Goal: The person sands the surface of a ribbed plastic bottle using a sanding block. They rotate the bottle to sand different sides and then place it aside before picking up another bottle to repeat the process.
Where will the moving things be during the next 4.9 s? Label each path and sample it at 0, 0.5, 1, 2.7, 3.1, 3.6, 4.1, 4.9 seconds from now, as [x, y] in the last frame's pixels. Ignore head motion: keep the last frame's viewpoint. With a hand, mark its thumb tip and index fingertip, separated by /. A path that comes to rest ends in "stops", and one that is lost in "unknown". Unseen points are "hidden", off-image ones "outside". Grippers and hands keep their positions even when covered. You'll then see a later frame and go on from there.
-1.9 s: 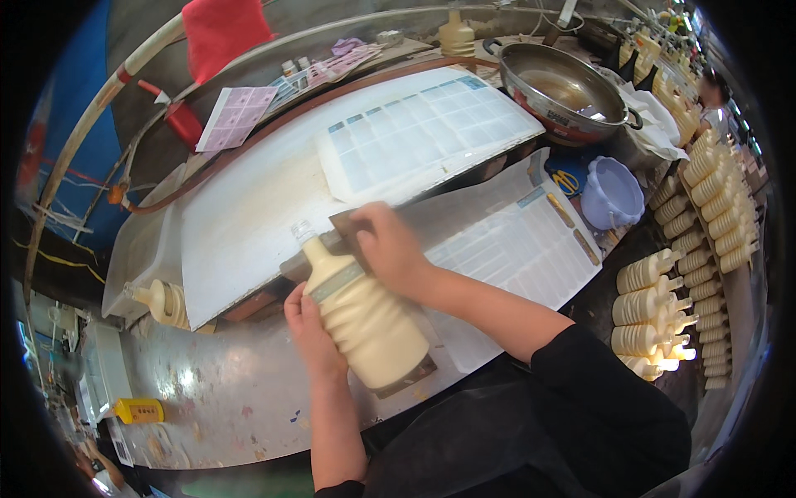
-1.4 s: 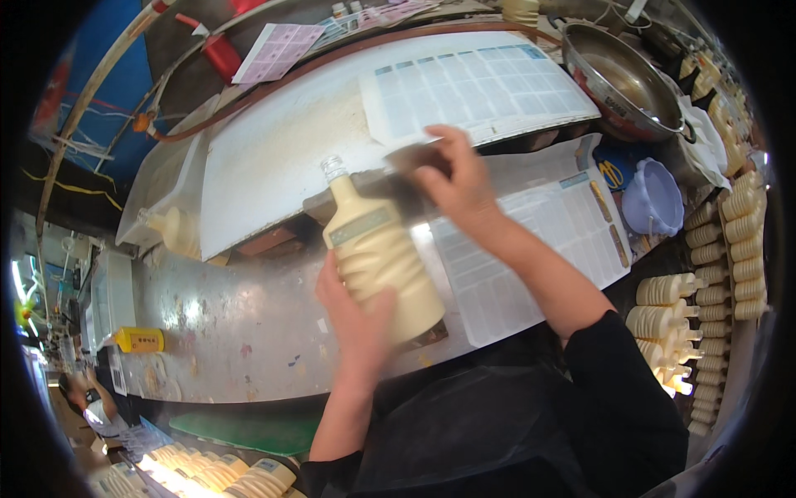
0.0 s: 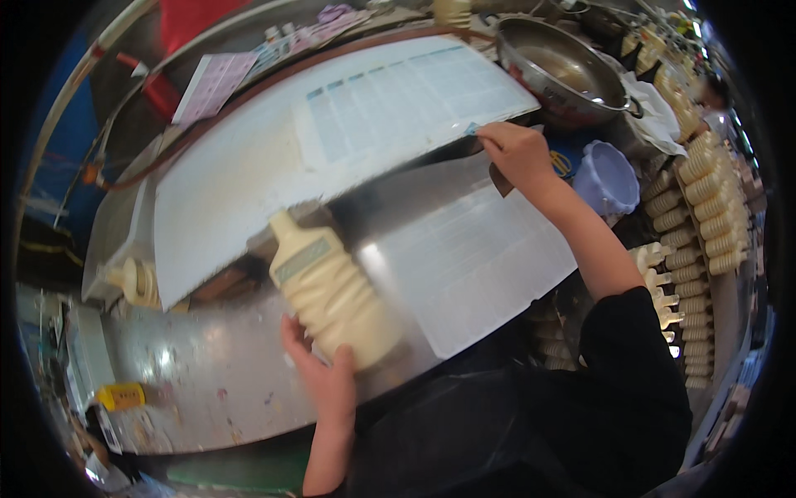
cream ribbed bottle: [332, 296] [332, 282] stops
flat brown scraper: [501, 179] [471, 266] [426, 365] [421, 359] [414, 324] [400, 319] [385, 314] [371, 329]
small blue square label: [473, 128] [351, 348] [360, 340] [363, 335] [363, 335] [363, 332] [369, 335] [362, 328]
left hand: [347, 347]/[287, 316] [342, 343]/[300, 313] [338, 340]/[300, 313] [355, 342]/[301, 315] [363, 344]/[300, 314] [322, 345]/[301, 318] [345, 334]/[303, 317] [300, 340]/[309, 316]
right hand: [480, 142]/[474, 133] [391, 346]/[365, 344] [384, 334]/[386, 290] [372, 328]/[381, 287] [383, 299]/[381, 283] [378, 383]/[369, 379] [393, 315]/[388, 288] [363, 395]/[361, 392]

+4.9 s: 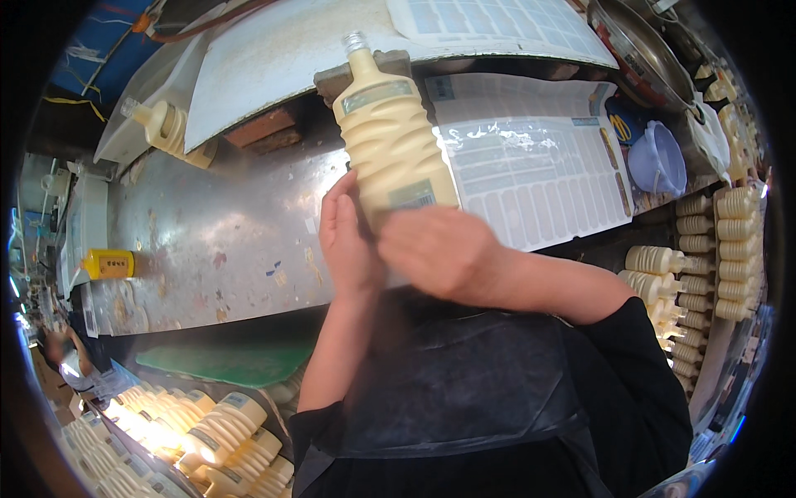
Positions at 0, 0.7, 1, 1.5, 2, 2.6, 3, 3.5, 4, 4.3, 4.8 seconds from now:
cream ribbed bottle: [393, 143] [389, 151] [389, 157] [377, 167] [373, 194] [136, 216] [154, 160] stops
cream ribbed bottle: hidden hidden hidden hidden hidden hidden [616, 343] [619, 340] [633, 327] [684, 288] [401, 145]
flat brown scraper: [431, 192] [414, 203] [439, 203] [430, 155] [412, 119] [591, 150] [618, 224] [632, 304] [633, 363] [606, 332] [494, 227]
small blue square label: [412, 199] [408, 213] [412, 214] [422, 230] [440, 257] hidden hidden hidden hidden hidden hidden
left hand: [340, 195]/[355, 174] [330, 97]/[336, 83] [348, 58]/[345, 44] [339, 45]/[323, 60] [272, 123]/[263, 135] [105, 189]/[104, 205] [109, 154]/[103, 164] [100, 115]/[88, 120] [343, 4]/outside [571, 273]/[601, 188] [412, 159]/[378, 129]
right hand: [403, 264]/[403, 257] [431, 210]/[423, 184] [451, 204]/[451, 175] [428, 167]/[423, 135] [427, 118]/[425, 85] [603, 135]/[592, 119] [682, 244]/[679, 243] [637, 346]/[638, 360] [640, 333]/[644, 333] [686, 298]/[685, 277] [443, 165]/[437, 124]

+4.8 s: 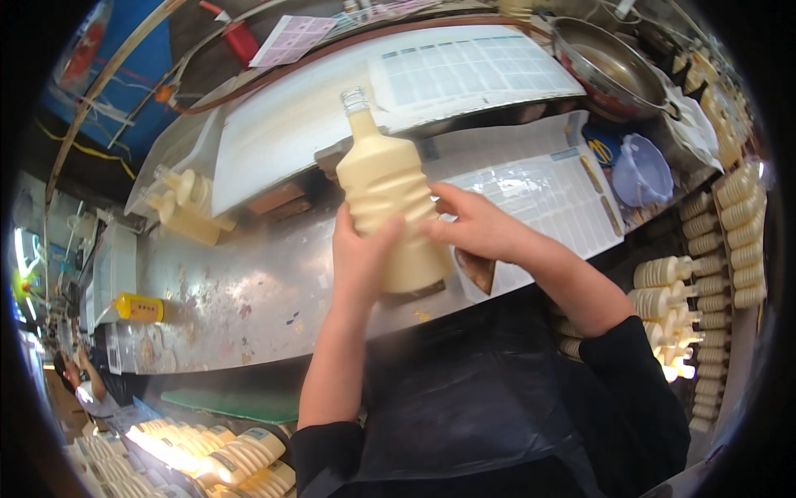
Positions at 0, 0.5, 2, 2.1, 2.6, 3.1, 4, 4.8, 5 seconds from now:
cream ribbed bottle: [391, 207] [380, 210] [369, 213] [370, 212] stops
flat brown scraper: [476, 268] [471, 272] hidden hidden hidden [573, 273] [447, 226] [431, 201] [431, 201]
gold strip label: [612, 217] [612, 217] [608, 213] [608, 214] [612, 223] [522, 225] [367, 179] [362, 169] [361, 169]
left hand: [397, 218]/[371, 195] [392, 233]/[344, 206] [365, 233]/[338, 207] [366, 232]/[338, 207] [366, 231]/[335, 208] [481, 246]/[484, 223] [346, 190]/[348, 192] [343, 184]/[339, 190] [343, 185]/[339, 191]
right hand: [423, 220]/[419, 185] [443, 224]/[440, 203] [616, 250]/[613, 227] [616, 252]/[612, 229] [616, 246]/[617, 241] [549, 228]/[527, 224] [397, 178]/[400, 185] [390, 160]/[399, 167] [389, 160]/[398, 168]

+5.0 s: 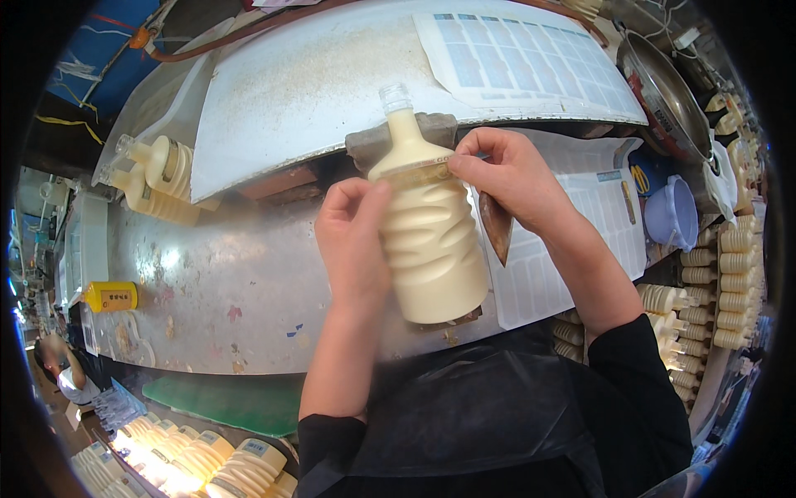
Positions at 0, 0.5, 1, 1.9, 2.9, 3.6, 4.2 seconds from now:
flat brown scraper: [495, 225] [492, 227] [503, 224] [501, 218] [482, 235] stops
left hand: [382, 184]/[374, 191] [346, 194]/[356, 188] [431, 295]/[392, 256] [424, 250]/[363, 198] [398, 169]/[375, 160] [404, 166]/[376, 161] [405, 172]/[379, 160]
right hand: [449, 162]/[457, 172] [449, 164]/[455, 171] [463, 159]/[465, 163] [440, 161]/[448, 165] [434, 168]/[438, 155] stops

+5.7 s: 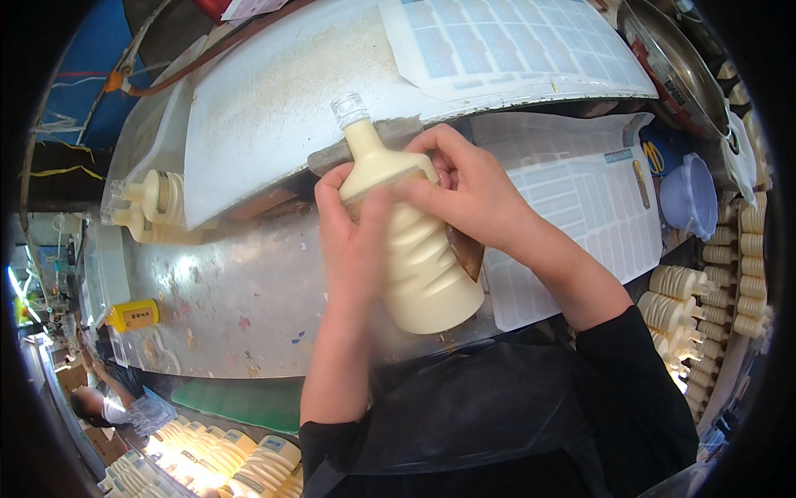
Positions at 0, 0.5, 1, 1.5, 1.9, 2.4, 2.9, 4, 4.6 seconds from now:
flat brown scraper: [468, 250] [472, 252] [465, 246] [467, 244] [440, 188] [457, 181] [459, 236] [471, 228] [468, 230]
right hand: [403, 188]/[416, 162] [411, 189]/[413, 162] [406, 172]/[413, 159] [412, 160]/[414, 158] [449, 165]/[438, 134] [452, 163]/[443, 148] [400, 177]/[420, 159] [418, 159]/[413, 157] [418, 161]/[408, 157]

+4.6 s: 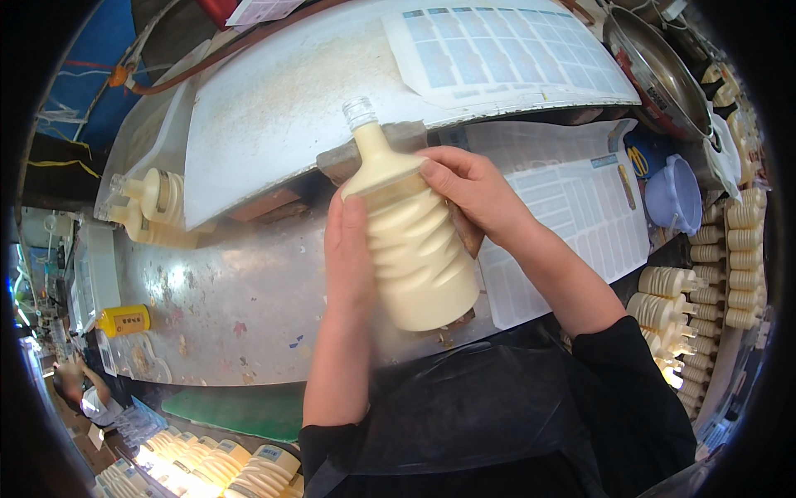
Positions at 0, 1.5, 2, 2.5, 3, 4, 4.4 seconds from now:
flat brown scraper: [466, 230] [476, 231] [446, 234] [452, 197] [367, 207] [376, 176] hidden
gold strip label: [392, 189] [400, 186] [393, 186] [400, 185] [405, 180] [393, 187] [409, 179]
left hand: [347, 194]/[368, 179] [388, 202]/[361, 175] [363, 188]/[368, 174] [350, 188]/[357, 175] [330, 205]/[345, 189] [316, 208]/[353, 187] [307, 213]/[352, 185]
right hand: [421, 164]/[409, 162] [430, 173]/[425, 146] [394, 185]/[417, 155] [433, 144]/[431, 143] [401, 244]/[371, 227] [397, 176]/[388, 147] [366, 261]/[338, 243]

